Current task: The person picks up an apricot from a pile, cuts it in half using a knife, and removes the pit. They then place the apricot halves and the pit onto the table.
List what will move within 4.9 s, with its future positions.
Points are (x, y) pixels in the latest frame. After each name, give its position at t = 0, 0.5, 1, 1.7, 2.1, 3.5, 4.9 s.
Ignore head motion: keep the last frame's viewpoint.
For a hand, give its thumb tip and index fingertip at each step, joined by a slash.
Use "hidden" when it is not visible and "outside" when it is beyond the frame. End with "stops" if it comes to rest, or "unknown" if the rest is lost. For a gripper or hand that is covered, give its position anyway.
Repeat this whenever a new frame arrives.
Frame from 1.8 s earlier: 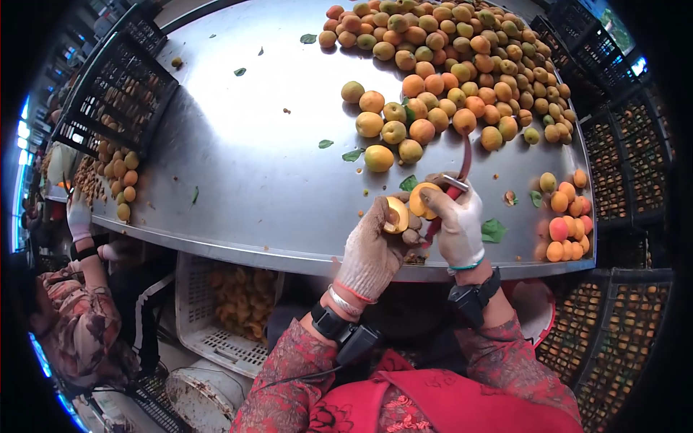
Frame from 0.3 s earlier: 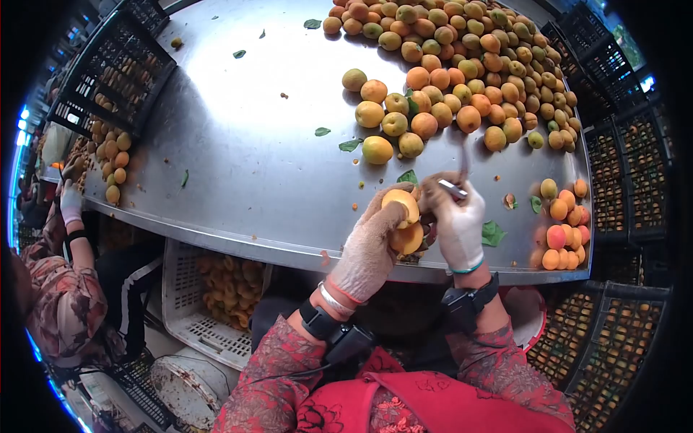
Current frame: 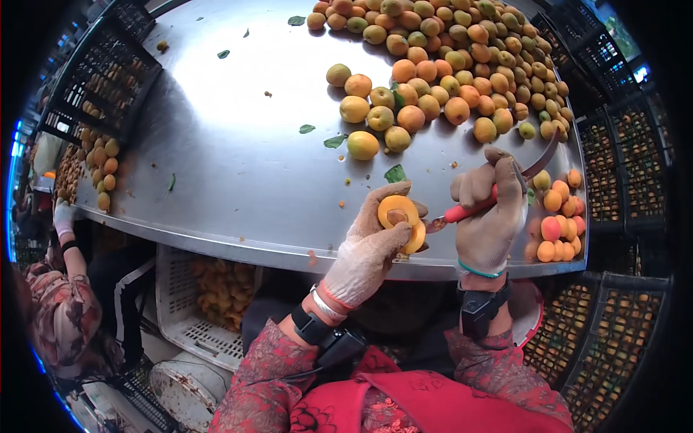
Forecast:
curved knife with red handle: (500, 191) (515, 213) (505, 202) (496, 182) (476, 187) (405, 214) (496, 184)
halved orange apricot: (402, 222) (406, 231) (403, 235) (410, 245) (412, 251) (389, 235) hidden
brown apricot pit: (397, 216) (400, 227) (398, 231) (403, 241) (405, 248) hidden (435, 198)
left hand: (408, 227)/(405, 189) (419, 238)/(409, 199) (418, 242)/(406, 204) (425, 250)/(414, 212) (426, 255)/(420, 220) (366, 212)/(385, 203) (289, 213)/(285, 194)
right hand: (506, 160)/(482, 154) (496, 192)/(490, 166) (489, 186)/(478, 161) (494, 160)/(468, 158) (474, 165)/(456, 169) (397, 241)/(405, 203) (484, 194)/(476, 188)

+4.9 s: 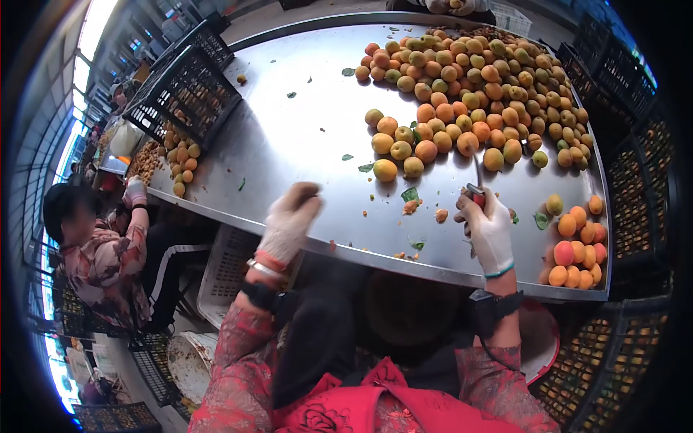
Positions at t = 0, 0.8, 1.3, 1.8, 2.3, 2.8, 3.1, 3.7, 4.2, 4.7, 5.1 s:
curved knife with red handle: (476, 192) (450, 188) (407, 206) (395, 208) (380, 205) (390, 205) (385, 212) (385, 210) stops
yellow-green apricot: (384, 170) (387, 182) (385, 197) (379, 202) (367, 202) (362, 198) (359, 191) (359, 187) (357, 186) (365, 182) (365, 181)
left hand: (318, 204)/(318, 192) (385, 168)/(393, 186) (357, 171)/(394, 186) (352, 179)/(390, 196) (354, 188)/(367, 192) (326, 180)/(377, 191) (322, 176)/(374, 183) (322, 172)/(373, 180) (326, 172)/(374, 175) (339, 169)/(378, 170) (341, 167)/(376, 169)
right hand: (463, 199)/(461, 196) (442, 192)/(434, 192) (394, 216)/(406, 190) (383, 215)/(395, 187) (365, 210)/(376, 209) (376, 211)/(383, 218) (374, 221)/(385, 220) (374, 220)/(385, 214) (373, 214)/(382, 204) (376, 213)/(386, 194) (375, 216)/(388, 202)

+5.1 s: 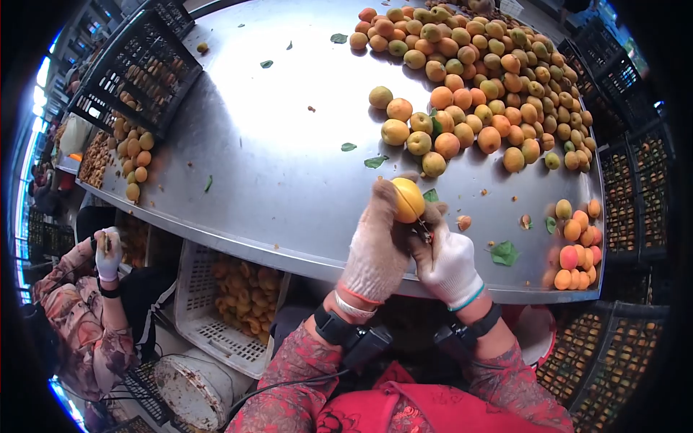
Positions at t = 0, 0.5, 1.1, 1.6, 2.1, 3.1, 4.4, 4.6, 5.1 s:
left hand: (380, 184)/(414, 180) (389, 187)/(418, 179) (387, 191)/(423, 190) (390, 191)/(407, 176) (400, 186)/(420, 183) (383, 184)/(428, 194) (405, 204)/(407, 187) (403, 204)/(409, 188) (410, 219)/(408, 186)
right hand: (407, 239)/(423, 221) (407, 236)/(424, 221) (409, 233)/(422, 227) (408, 235)/(420, 221) (415, 234)/(420, 220) (410, 233)/(423, 229) (416, 238)/(421, 222) (407, 241)/(422, 231) (405, 248)/(413, 237)

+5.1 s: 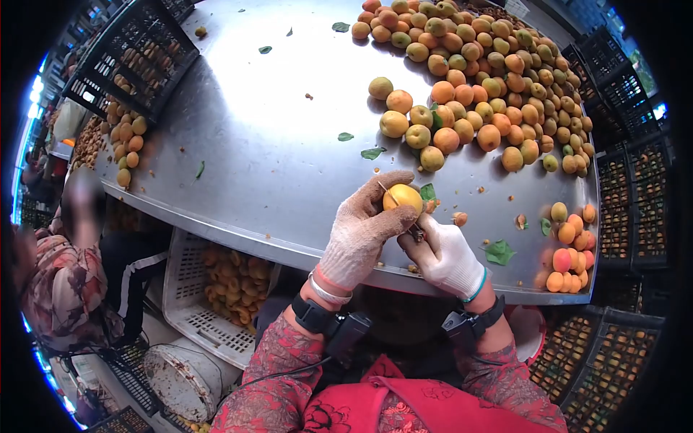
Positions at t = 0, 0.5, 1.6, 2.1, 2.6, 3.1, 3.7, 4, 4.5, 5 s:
curved knife with red handle: (416, 231) (412, 236) (485, 216) (466, 222) (477, 218) (489, 200) (495, 198) (482, 203) (473, 207) (474, 209)
yellow-green apricot: (403, 204) (400, 207) (450, 217) (438, 213) (433, 229) (438, 218) (444, 230) (440, 228) (429, 237) (437, 233)
left hand: (407, 212)/(407, 179) (407, 225)/(411, 183) (447, 220)/(456, 194) (435, 225)/(442, 217) (424, 205)/(439, 214) (400, 193)/(438, 205) (448, 226)/(443, 211) (441, 225)/(443, 210) (422, 223)/(437, 226) (447, 245)/(437, 225)
right hand: (400, 242)/(409, 231) (398, 254)/(400, 250) (458, 215)/(463, 209) (448, 211)/(455, 212) (446, 207)/(455, 208) (468, 201)/(458, 200) (467, 197)/(457, 193) (453, 211)/(449, 202) (438, 227)/(433, 210) (452, 211)/(443, 211)

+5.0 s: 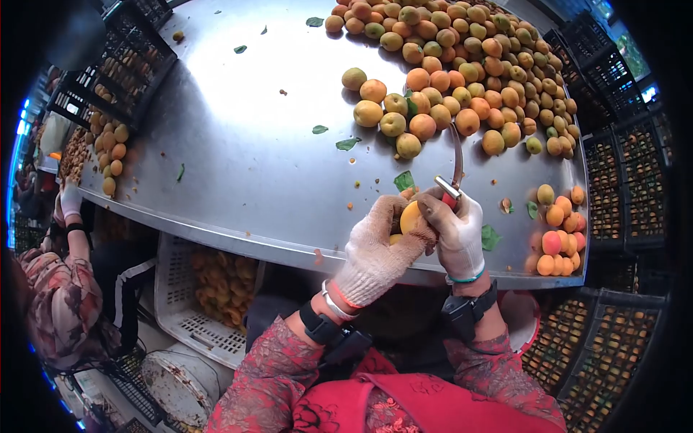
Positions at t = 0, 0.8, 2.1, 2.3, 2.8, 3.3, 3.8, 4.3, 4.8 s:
curved knife with red handle: (452, 194) (442, 201) (532, 209) (521, 218) (504, 184) (483, 189) (484, 190) (449, 219) (490, 195)
yellow-green apricot: (414, 221) (408, 227) (417, 229) (418, 230) (418, 241) (420, 246) (414, 240) (417, 232) (238, 285)
brown apricot pit: hidden hidden (418, 232) (418, 233) (417, 245) (418, 250) (425, 242) (432, 235) (438, 229)
left hand: (425, 232)/(413, 212) (415, 242)/(412, 201) (423, 245)/(421, 204) (426, 241)/(422, 205) (433, 250)/(425, 214) (428, 255)/(427, 223) (414, 235)/(424, 213) (423, 243)/(427, 203) (239, 276)/(231, 253)
right hand: (428, 198)/(419, 198) (412, 213)/(415, 207) (503, 192)/(489, 170) (496, 201)/(478, 180) (490, 176)/(464, 178) (479, 174)/(462, 184) (464, 190)/(443, 186) (423, 231)/(425, 222) (475, 199)/(471, 207)

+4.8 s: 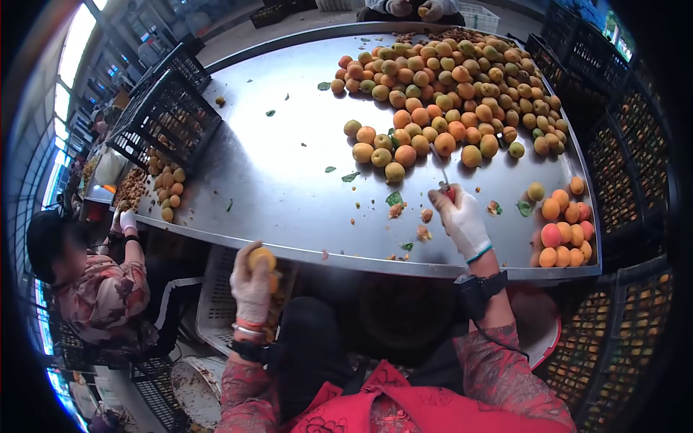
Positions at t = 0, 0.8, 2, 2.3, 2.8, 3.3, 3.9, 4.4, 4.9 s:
curved knife with red handle: (447, 189) (455, 184) (417, 190) (405, 199) (393, 209) (379, 208) (388, 204) (380, 213) (378, 214)
greenish-yellow apricot: (381, 157) (381, 157) (403, 204) (388, 208) (380, 213) (368, 213) (368, 206) (369, 200) (363, 200)
golden yellow apricot: (363, 153) (365, 152) (330, 155) stops
left hand: (263, 257)/(260, 243) (368, 165)/(364, 141) (377, 191)/(395, 191) (362, 192)/(380, 187) (363, 198)/(374, 196) (354, 196)/(361, 196) (325, 189)/(360, 185) (331, 187)/(357, 180) (332, 182)/(359, 179)
right hand: (431, 194)/(436, 203) (443, 189)/(453, 199) (407, 195)/(402, 194) (396, 206)/(399, 206) (379, 217)/(387, 217) (369, 214)/(371, 225) (376, 210)/(379, 223) (369, 225)/(380, 224) (364, 224)/(376, 224)

